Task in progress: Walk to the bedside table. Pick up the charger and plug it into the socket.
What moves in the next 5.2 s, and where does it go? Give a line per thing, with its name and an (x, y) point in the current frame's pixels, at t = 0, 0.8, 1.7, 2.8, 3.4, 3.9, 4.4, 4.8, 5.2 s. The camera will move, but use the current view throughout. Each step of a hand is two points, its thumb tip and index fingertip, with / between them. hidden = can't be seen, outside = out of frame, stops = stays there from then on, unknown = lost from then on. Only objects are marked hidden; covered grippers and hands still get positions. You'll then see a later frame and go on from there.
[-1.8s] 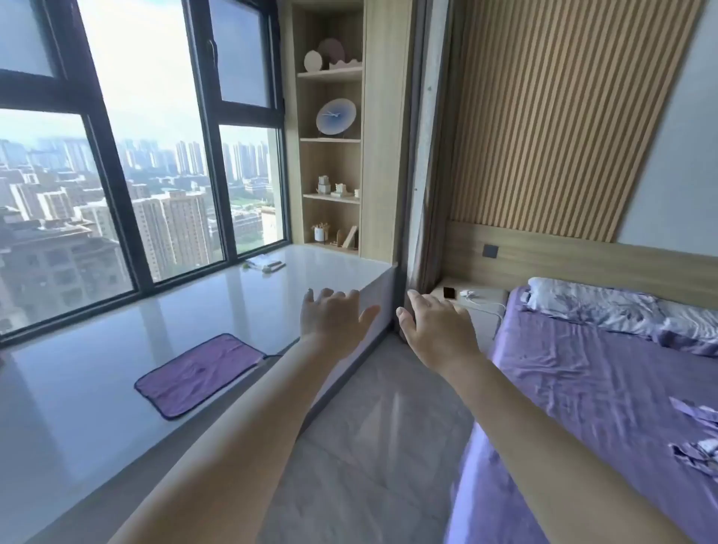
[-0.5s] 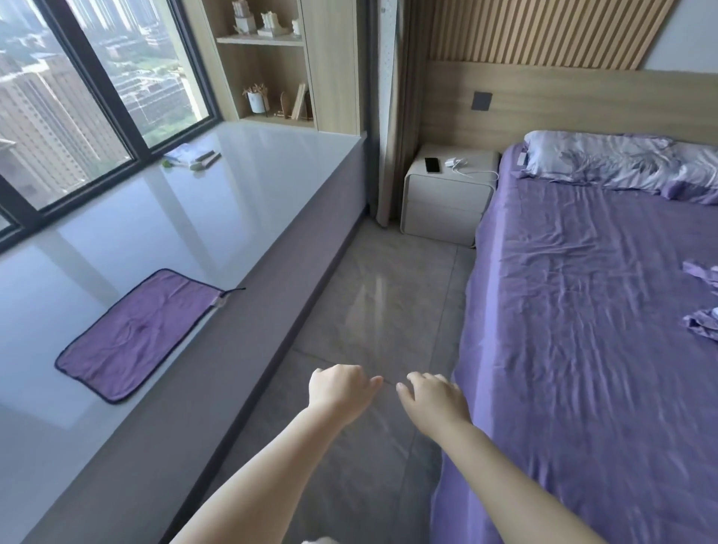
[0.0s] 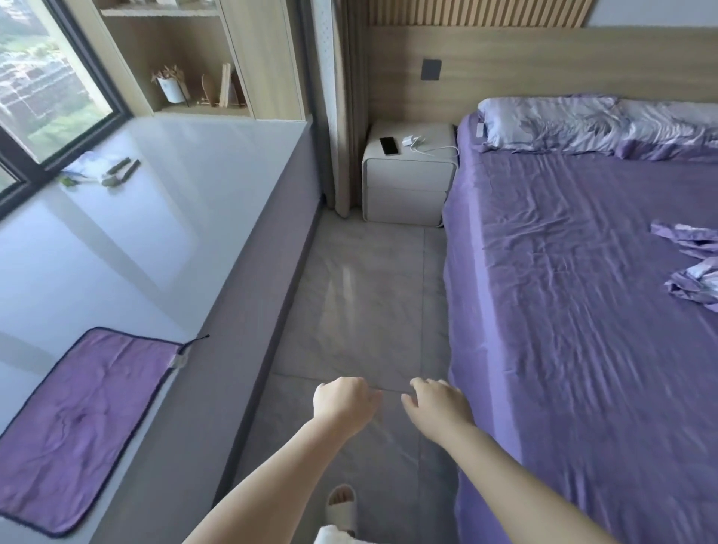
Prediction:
left hand: (370, 392)/(357, 410) (368, 298)/(363, 310) (397, 204)/(389, 216) (420, 142)/(414, 153) (408, 123)/(402, 132) (408, 113)/(402, 122) (412, 107)/(410, 116) (410, 121)/(407, 129) (409, 134)/(403, 140)
right hand: (406, 391)/(415, 386) (409, 300)/(418, 303) (420, 205)/(426, 212) (441, 143)/(444, 151) (428, 123)/(432, 130) (426, 110)/(430, 117) (423, 105)/(428, 111) (423, 119)/(425, 123) (421, 136)/(418, 137)

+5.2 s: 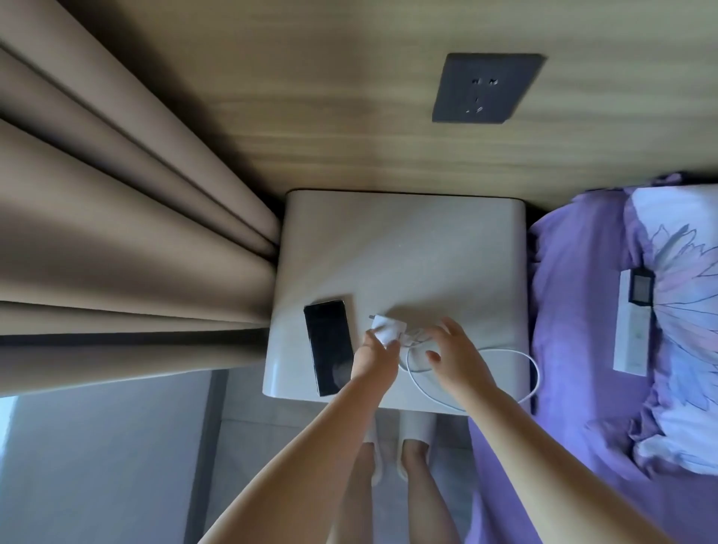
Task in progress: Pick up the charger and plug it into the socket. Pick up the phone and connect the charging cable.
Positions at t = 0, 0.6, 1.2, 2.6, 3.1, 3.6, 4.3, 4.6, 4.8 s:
white charger adapter: (387, 330) (396, 322) (407, 251) (485, 125) (481, 109) stops
white charging cable: (421, 387) (422, 395) (421, 360) (471, 271) (465, 265) (454, 275) (457, 311) (471, 340) (463, 344)
left hand: (391, 341)/(375, 333) (399, 320)/(396, 332) (412, 260)/(404, 245) (460, 256)/(469, 257) (456, 288)/(465, 284) (447, 300)/(463, 292) (387, 323)/(395, 314) (378, 372)/(383, 352) (372, 372)/(377, 363)
right hand: (430, 350)/(422, 331) (422, 347)/(419, 347) (460, 293)/(460, 286) (476, 136)/(495, 112) (474, 122)/(479, 116) (479, 122)/(473, 131) (459, 339)/(447, 339) (460, 343)/(460, 361) (453, 343)/(447, 358)

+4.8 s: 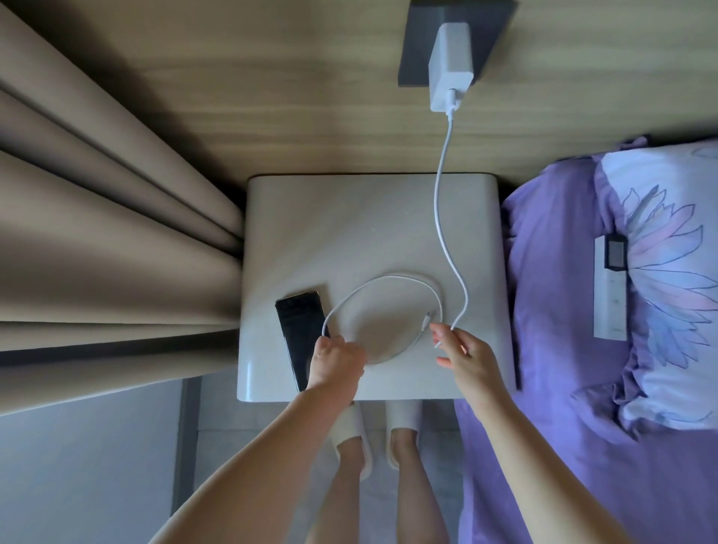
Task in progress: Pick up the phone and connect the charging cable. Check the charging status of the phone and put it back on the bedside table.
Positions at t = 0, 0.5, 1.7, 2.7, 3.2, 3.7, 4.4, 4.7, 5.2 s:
white charging cable: (447, 325) (434, 308) (450, 318) (496, 375) (484, 368) (647, 440) hidden hidden hidden
black smartphone: (303, 339) (303, 339) (335, 359) (357, 415) (360, 405) (384, 437) hidden hidden hidden
left hand: (355, 364)/(359, 354) (381, 386)/(385, 387) (343, 361)/(345, 368) (373, 421)/(376, 421) (372, 415)/(370, 410) (401, 478)/(397, 449) unknown
right hand: (437, 325)/(431, 341) (417, 353)/(449, 333) (400, 398)/(402, 420) (402, 502)/outside (396, 492)/outside (513, 498)/(462, 479) unknown

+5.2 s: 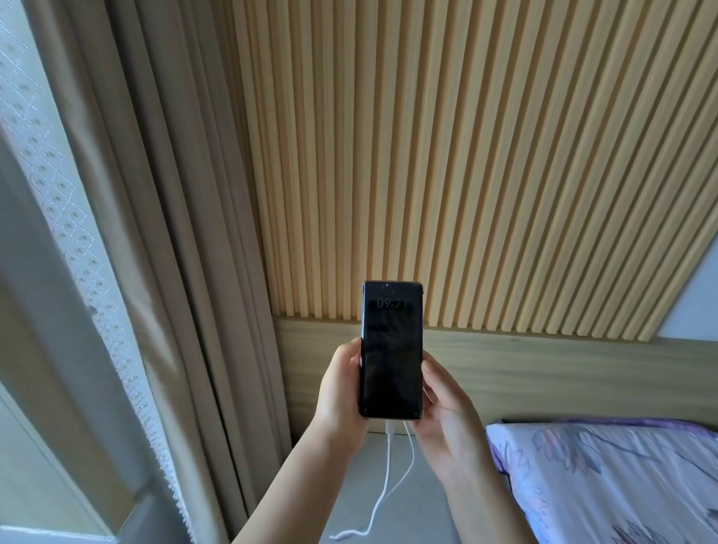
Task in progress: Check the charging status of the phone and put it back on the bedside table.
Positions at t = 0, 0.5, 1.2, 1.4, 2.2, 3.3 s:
white charging cable: (386, 488) (394, 492) (410, 486) (406, 491) (404, 444) (408, 483)
black smartphone: (392, 350) (397, 349) (408, 356) (404, 371) (366, 455) (353, 492)
left hand: (366, 339)/(401, 345) (372, 339)/(407, 341) (388, 349)/(418, 350) (391, 363)/(411, 364) (349, 453)/(358, 449) (334, 499)/(345, 490)
right hand: (419, 362)/(397, 346) (423, 361)/(403, 344) (435, 367)/(414, 354) (428, 381)/(408, 369) (380, 461)/(374, 455) (367, 508)/(355, 497)

